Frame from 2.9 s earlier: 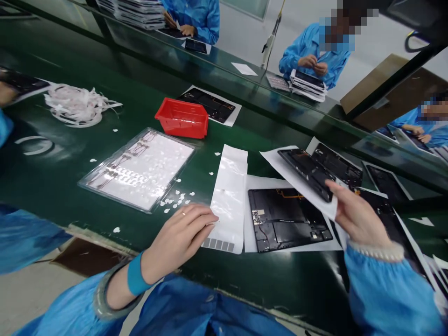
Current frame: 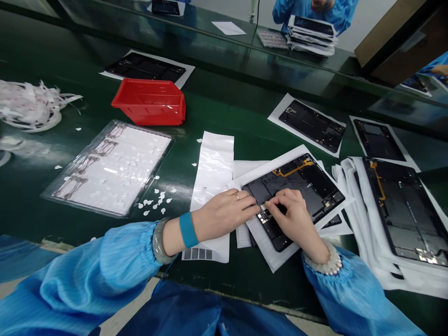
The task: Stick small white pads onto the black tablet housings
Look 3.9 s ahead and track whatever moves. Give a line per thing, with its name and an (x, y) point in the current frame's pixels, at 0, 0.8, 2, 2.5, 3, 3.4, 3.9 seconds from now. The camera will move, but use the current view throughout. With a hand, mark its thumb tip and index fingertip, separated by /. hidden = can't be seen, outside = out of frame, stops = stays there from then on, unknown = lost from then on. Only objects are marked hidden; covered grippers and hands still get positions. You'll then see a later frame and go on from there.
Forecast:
left hand: (251, 213)/(259, 209) (262, 218)/(261, 210) (260, 218)/(268, 206) (149, 178)/(162, 177) (86, 149)/(91, 153) (119, 146)/(112, 137) (116, 139)/(110, 131)
right hand: (267, 202)/(267, 208) (304, 195)/(301, 190) (388, 192)/(378, 186) unknown

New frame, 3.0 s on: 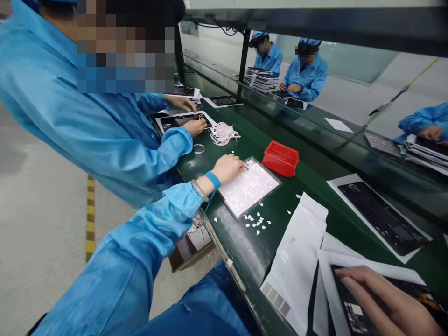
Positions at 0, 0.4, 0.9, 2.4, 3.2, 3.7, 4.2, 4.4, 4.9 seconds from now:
small white-backed pad: hidden hidden hidden (251, 195) (257, 204) (317, 254) outside outside outside
left hand: (242, 168)/(239, 169) (249, 171)/(248, 164) (252, 167)/(251, 161) (248, 196)/(251, 196) (236, 184)/(246, 180) (320, 254)/(309, 262) outside outside outside
right hand: (336, 279)/(330, 270) (290, 233)/(288, 241) (264, 215)/(266, 224) (245, 200)/(250, 206) (258, 207)/(259, 213) (321, 259)/(317, 263) outside outside outside

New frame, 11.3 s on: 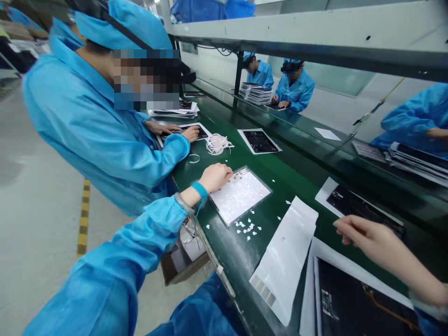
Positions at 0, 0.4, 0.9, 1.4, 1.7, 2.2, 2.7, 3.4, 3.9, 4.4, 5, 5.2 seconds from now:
black tablet housing on white sheet: (361, 306) (361, 306) (361, 306) (361, 306) (361, 306) (361, 306) (361, 306) (361, 306) (361, 306) (367, 328) outside outside
small white-backed pad: hidden hidden (244, 204) (240, 198) (243, 200) (294, 248) outside outside outside outside hidden hidden
left hand: (232, 176)/(231, 179) (235, 180)/(231, 178) (242, 206)/(241, 204) (237, 200)/(238, 200) (240, 202)/(241, 204) (274, 233)/(275, 224) outside outside outside (307, 256)/(311, 250) (272, 210)/(267, 203) (250, 191)/(245, 192)
right hand: (336, 223)/(338, 231) (283, 233)/(286, 244) (240, 200)/(241, 206) (242, 200)/(238, 202) (245, 203)/(241, 205) (297, 254)/(295, 263) outside outside outside outside outside unknown

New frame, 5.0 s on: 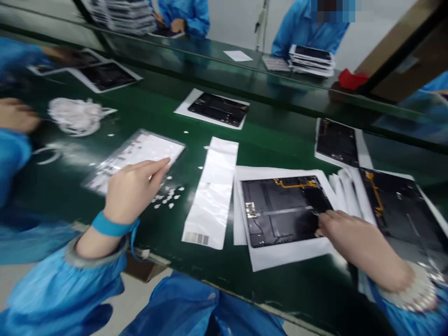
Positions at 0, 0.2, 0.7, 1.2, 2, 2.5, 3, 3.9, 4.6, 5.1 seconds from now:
white backing strip with gray pads: (212, 192) (212, 192) (218, 192) (220, 191) (204, 189) (206, 203) stops
small gray adhesive pad: hidden hidden hidden (209, 229) (217, 225) (263, 205) (258, 206) (253, 205) (252, 206) hidden
left hand: (166, 168)/(167, 163) (138, 160)/(140, 163) (208, 252)/(210, 234) (214, 233)/(205, 230) (222, 229)/(208, 230) (242, 216)/(243, 206) (252, 207)/(250, 216) unknown

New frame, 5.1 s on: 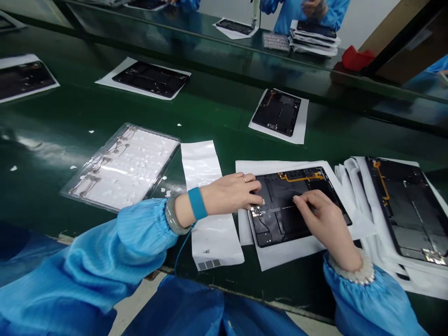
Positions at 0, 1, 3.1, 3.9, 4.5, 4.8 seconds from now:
black tablet housing on white sheet: hidden hidden (305, 116) (232, 90) (288, 199) (288, 199)
white backing strip with gray pads: (209, 207) (209, 207) (209, 207) (209, 207) (215, 202) (217, 202)
left hand: (251, 207)/(258, 203) (251, 210)/(268, 201) (255, 205)/(256, 185) (256, 203)/(253, 188) (213, 280)/(209, 251) (221, 264)/(221, 254)
right hand: (298, 197)/(300, 207) (305, 193)/(303, 197) (308, 104)/(312, 105) (251, 87)/(252, 91) (317, 231)/(317, 233) (283, 263)/(284, 263)

